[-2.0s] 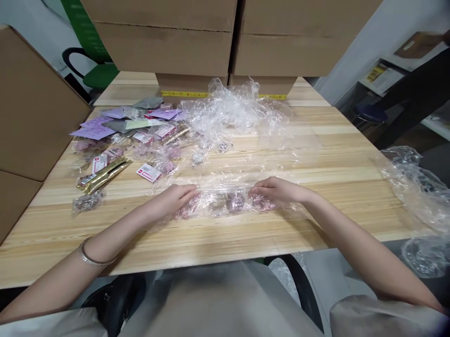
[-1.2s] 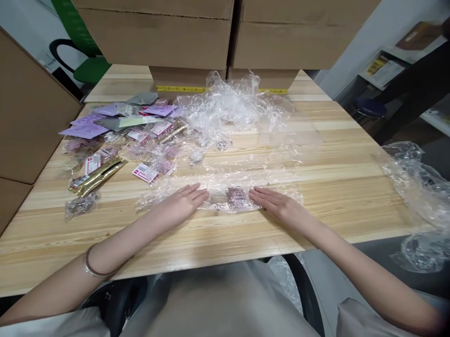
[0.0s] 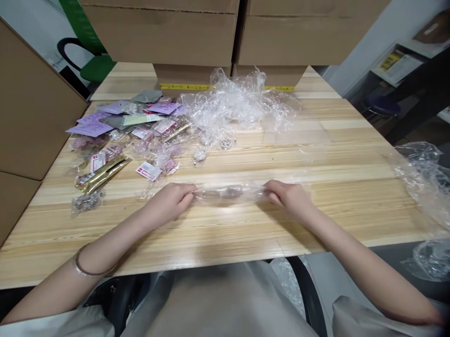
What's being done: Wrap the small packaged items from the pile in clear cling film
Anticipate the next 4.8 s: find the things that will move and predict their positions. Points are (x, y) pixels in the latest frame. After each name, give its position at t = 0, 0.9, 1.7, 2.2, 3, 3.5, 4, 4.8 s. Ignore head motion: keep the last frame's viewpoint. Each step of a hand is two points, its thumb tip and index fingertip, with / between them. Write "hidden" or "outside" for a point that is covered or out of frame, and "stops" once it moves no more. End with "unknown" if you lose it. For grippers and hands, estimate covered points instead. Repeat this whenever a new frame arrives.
purple snack packets in cling film: (230, 192) (227, 192) (209, 194) (231, 188) (290, 149) (298, 117) (303, 96) (303, 96)
narrow cling film sheet: (297, 130) (297, 130) (297, 130) (297, 130) (297, 130) (297, 130) (295, 139) (241, 177)
left hand: (192, 193)/(197, 200) (231, 215)/(235, 197) (196, 192)/(199, 188) (229, 210)/(236, 190) (204, 184)/(209, 174) (215, 185)/(220, 176) (213, 185)/(222, 179) (214, 186)/(221, 183)
right hand: (267, 191)/(262, 194) (248, 193)/(247, 196) (227, 194)/(228, 197) (239, 210)/(234, 176) (294, 155)/(291, 166) unknown

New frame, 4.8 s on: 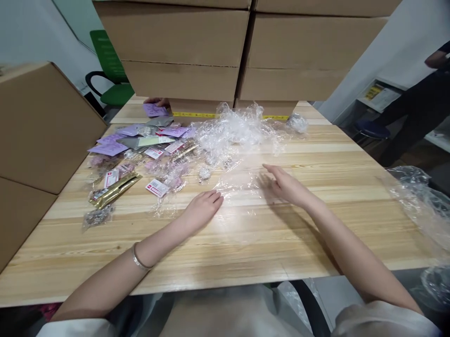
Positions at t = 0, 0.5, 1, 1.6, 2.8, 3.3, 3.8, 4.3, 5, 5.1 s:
narrow cling film sheet: (245, 197) (227, 202) (247, 219) (240, 235) (240, 235) (240, 235) (240, 235) (240, 235) (238, 227) (239, 221)
white and pink packet: (157, 188) (157, 188) (157, 188) (159, 190) hidden (119, 175) (238, 215) (249, 220) (244, 215) (243, 216)
left hand: (219, 204)/(225, 202) (204, 172)/(205, 178) (147, 190)/(154, 181) (162, 199)/(157, 186) (117, 179)/(106, 183) (129, 180)/(114, 179) (240, 226)/(235, 216) (251, 229)/(250, 219) (246, 222)/(247, 210) (248, 224)/(247, 204)
right hand: (270, 183)/(260, 167) (244, 187)/(236, 171) (248, 158)/(253, 165) (249, 169)/(251, 175) (249, 171)/(251, 177) (249, 170)/(250, 176) (249, 164)/(249, 172) (284, 224)/(299, 231) (264, 245)/(251, 232) (263, 237)/(253, 233)

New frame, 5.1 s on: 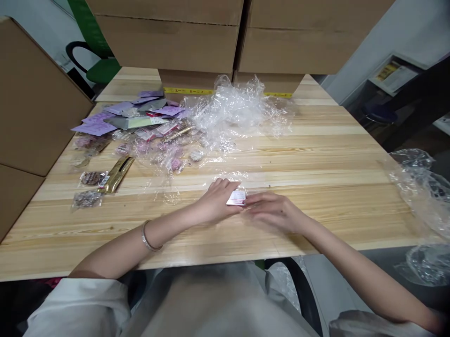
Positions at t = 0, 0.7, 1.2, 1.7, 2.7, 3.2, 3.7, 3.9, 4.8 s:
narrow cling film sheet: (232, 202) (228, 185) (224, 182) (224, 174) (224, 172) (225, 174) (229, 174) (231, 179) (231, 180)
white and pink packet: (237, 198) (237, 200) (236, 202) (231, 199) (233, 184) (231, 185) (227, 182) (232, 186) (231, 181)
left hand: (241, 205)/(242, 187) (234, 209)/(238, 194) (225, 208)/(229, 202) (232, 212)/(232, 192) (230, 191)/(230, 179) (229, 193)/(229, 178) (228, 193)/(228, 174) (227, 190)/(225, 184) (229, 194)/(231, 169)
right hand: (256, 217)/(246, 213) (243, 206)/(244, 185) (237, 210)/(234, 202) (237, 204)/(236, 197) (233, 189)/(236, 187) (230, 193)/(234, 184) (231, 188)/(234, 180) (234, 189)/(238, 187) (231, 189)/(232, 171)

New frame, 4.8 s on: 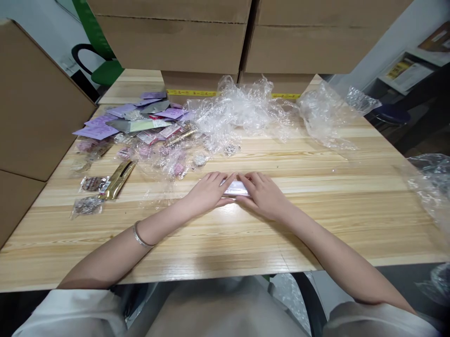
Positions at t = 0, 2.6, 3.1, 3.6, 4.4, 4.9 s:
narrow cling film sheet: (237, 187) (299, 107) (300, 112) stops
white and pink packet: (237, 188) (299, 107) (300, 112) stops
large cling film sheet: hidden (273, 162) (269, 157) (269, 157) (222, 195) (228, 197)
left hand: (234, 201)/(236, 175) (251, 157)/(242, 157) (254, 147)/(251, 150) (272, 137)/(265, 138) (173, 170)/(190, 169) (164, 182)/(164, 173)
right hand: (236, 196)/(237, 176) (297, 96)/(301, 95) (273, 146)/(278, 144) (265, 145)/(256, 141) (259, 175)/(257, 180) (307, 147)/(289, 158)

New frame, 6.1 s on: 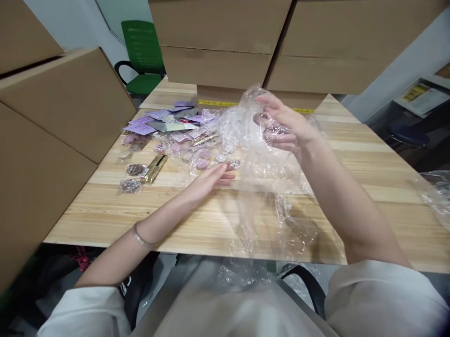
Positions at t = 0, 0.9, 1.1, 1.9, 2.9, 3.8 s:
long gold sachets: (155, 168) (155, 168) (160, 160) (183, 127) (196, 133) (152, 107)
large cling film sheet: (264, 183) (247, 187) (254, 190) stops
left hand: (227, 164)/(235, 166) (183, 137)/(182, 141) (170, 153)/(158, 149) (183, 136)/(182, 135) (204, 136)/(206, 134) (155, 112)/(135, 101)
right hand: (261, 108)/(252, 111) (271, 160)/(278, 167) (271, 162)/(275, 169) (270, 164)/(274, 173) (269, 164)/(272, 173) (272, 164)/(270, 167)

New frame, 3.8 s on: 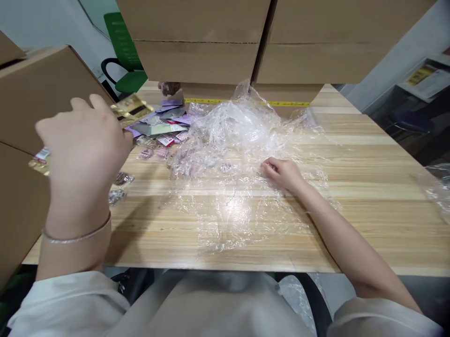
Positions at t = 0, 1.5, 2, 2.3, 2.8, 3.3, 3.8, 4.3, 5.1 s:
long gold sachets: (116, 117) (246, 205) (238, 208) (239, 205) (244, 206) (240, 210) (238, 209) (246, 207) (236, 224)
large cling film sheet: (246, 195) (253, 195) (248, 188) (247, 186) (249, 186) (247, 188) (243, 192) (242, 190) (233, 204)
left hand: (121, 122)/(97, 110) (247, 221)/(251, 199) (227, 224)/(236, 202) (222, 197)/(221, 204) (224, 224)/(242, 208) (216, 218)/(232, 210) (216, 204)/(210, 212) (237, 216)/(248, 197) (217, 230)/(232, 218)
right hand: (264, 166)/(263, 169) (266, 241)/(257, 239) (256, 198)/(259, 205) (257, 194)/(275, 203) (271, 218)/(263, 199) (272, 215)/(254, 205) (263, 203)/(278, 212) (283, 172)/(270, 164) (260, 231)/(243, 218)

